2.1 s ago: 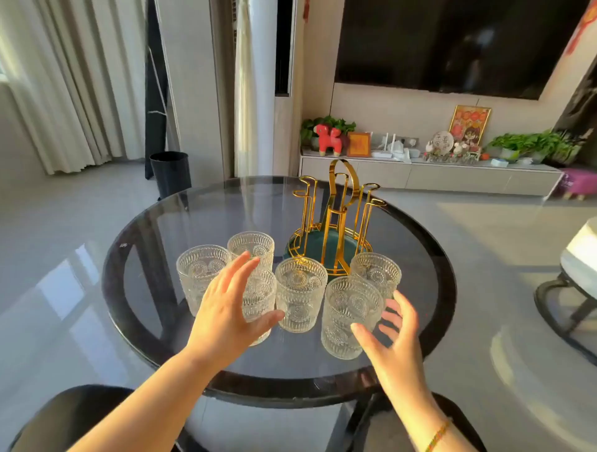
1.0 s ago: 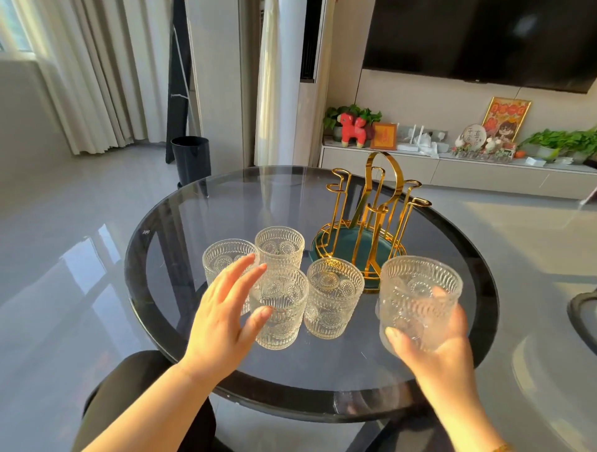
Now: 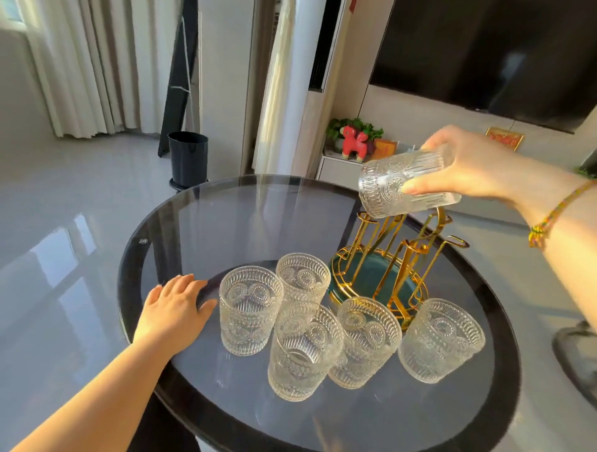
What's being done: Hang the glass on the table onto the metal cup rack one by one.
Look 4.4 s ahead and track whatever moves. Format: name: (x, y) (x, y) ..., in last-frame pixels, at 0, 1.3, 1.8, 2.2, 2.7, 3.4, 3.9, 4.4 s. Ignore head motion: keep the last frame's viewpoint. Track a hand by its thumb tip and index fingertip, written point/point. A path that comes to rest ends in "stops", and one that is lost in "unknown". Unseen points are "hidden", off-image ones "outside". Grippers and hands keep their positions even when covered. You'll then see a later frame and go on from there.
embossed clear glass: (406, 184) (353, 216) stops
embossed clear glass: (362, 343) (362, 343) (362, 343) (362, 343) (362, 343) (366, 338) (412, 301) (410, 198)
left hand: (214, 294)/(207, 274) (215, 282)/(213, 263) (217, 283)/(213, 265) (214, 285)/(211, 269) (214, 302)/(209, 283) (214, 304)/(209, 287) (215, 304)/(210, 288) (209, 301)/(208, 287)
right hand: (395, 189)/(413, 154) (340, 208)/(352, 178) (343, 208)/(356, 177) (359, 193)/(368, 167) (370, 343)/(411, 293) (333, 368)/(371, 325) (399, 338)/(423, 272) (399, 209)/(421, 166)

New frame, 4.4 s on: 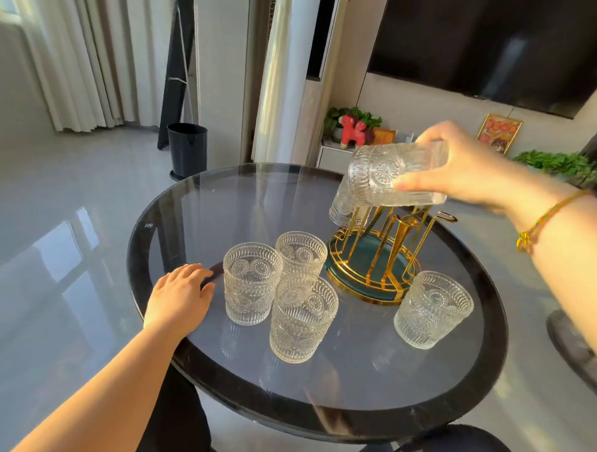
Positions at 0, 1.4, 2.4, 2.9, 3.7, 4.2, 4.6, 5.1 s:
embossed clear glass: (396, 174) (382, 180) (400, 180) (405, 193) (392, 155) (355, 201) (348, 217) (355, 217)
left hand: (213, 278)/(211, 266) (214, 275)/(211, 261) (218, 184)/(225, 188) (369, 192)/(369, 168) (344, 164)/(349, 172) (324, 160)/(331, 162) (272, 189)/(283, 191) (208, 266)/(221, 258)
right hand: (386, 184)/(407, 145) (365, 171)/(372, 131) (389, 172)/(385, 125) (398, 183)/(394, 137) (389, 139)/(391, 97) (344, 194)/(351, 150) (338, 207)/(345, 170) (326, 232)/(342, 184)

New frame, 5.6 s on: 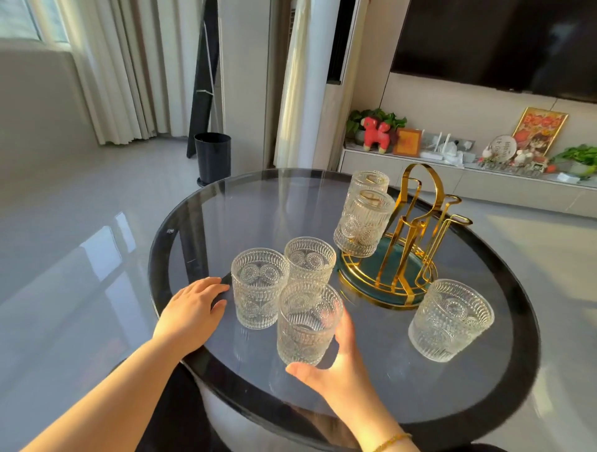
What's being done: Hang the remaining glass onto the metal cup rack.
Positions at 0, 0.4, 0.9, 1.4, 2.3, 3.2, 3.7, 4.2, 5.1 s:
embossed clear glass: (308, 323) (309, 322) (359, 301) (449, 224) (403, 239) (354, 238) stops
embossed clear glass: (259, 288) (259, 288) (259, 288) (259, 288) (259, 288) (259, 288) (259, 288) (255, 279) (409, 262)
left hand: (225, 294)/(229, 279) (225, 295)/(229, 280) (224, 292)/(230, 281) (226, 283)/(233, 280) (223, 280)/(233, 276) (229, 285)/(234, 275) (220, 287)/(225, 280) (209, 282)/(220, 286) (290, 206)/(298, 199)
right hand: (279, 371)/(328, 294) (278, 359)/(317, 306) (344, 343)/(361, 286) (441, 231)/(468, 179) (388, 238)/(401, 179) (375, 242)/(400, 195) (232, 333)/(275, 287) (220, 304)/(273, 265) (371, 302)/(413, 256)

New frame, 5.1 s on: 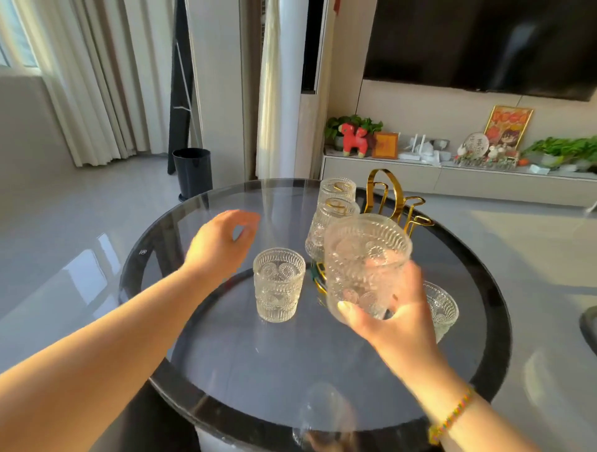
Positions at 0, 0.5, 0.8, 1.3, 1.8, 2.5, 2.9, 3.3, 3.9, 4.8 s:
embossed clear glass: (366, 268) (465, 240) (473, 235) (436, 216) (404, 214) (379, 242) (376, 245) (372, 240) stops
embossed clear glass: (437, 311) (437, 311) (437, 311) (437, 311) (437, 311) (437, 311) (437, 311) (437, 311) (414, 315) (457, 202)
gold metal cup rack with green tray: (370, 233) (370, 246) (360, 246) (346, 244) (346, 244) (345, 244) (344, 244) (342, 238) stops
left hand: (251, 221)/(260, 213) (420, 192)/(400, 158) (391, 186)/(390, 165) (364, 174)/(370, 169) (367, 175)/(371, 164) (366, 176)/(372, 165) (366, 178)/(370, 162) (372, 192)/(367, 158) (368, 193)/(367, 159) (368, 195)/(368, 158)
right hand: (332, 311)/(367, 262) (447, 262)/(481, 219) (452, 252)/(495, 212) (433, 228)/(448, 187) (394, 214)/(410, 173) (361, 235)/(372, 198) (361, 237)/(374, 195) (414, 284)/(460, 235) (385, 343)/(418, 312) (449, 201)/(473, 189)

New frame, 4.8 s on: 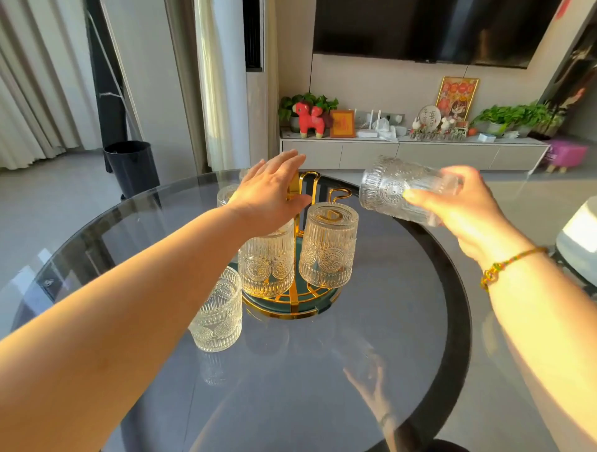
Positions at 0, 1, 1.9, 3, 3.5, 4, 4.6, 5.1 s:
embossed clear glass: (409, 191) (320, 190) (328, 200) stops
embossed clear glass: (216, 311) (216, 311) (216, 311) (204, 314) (256, 338) (359, 243) (353, 125) (320, 148)
left hand: (309, 192)/(306, 147) (304, 188)/(305, 145) (255, 185)/(253, 148) (158, 325)/(157, 296) (154, 332)/(155, 307) (266, 183)/(267, 154) (292, 163)/(292, 137) (292, 166)/(294, 139)
right hand: (400, 191)/(424, 174) (300, 195)/(320, 174) (305, 218)/(312, 201) (187, 360)/(211, 300) (255, 351)/(270, 285) (348, 236)/(364, 181) (340, 101)/(371, 69) (304, 131)/(326, 111)

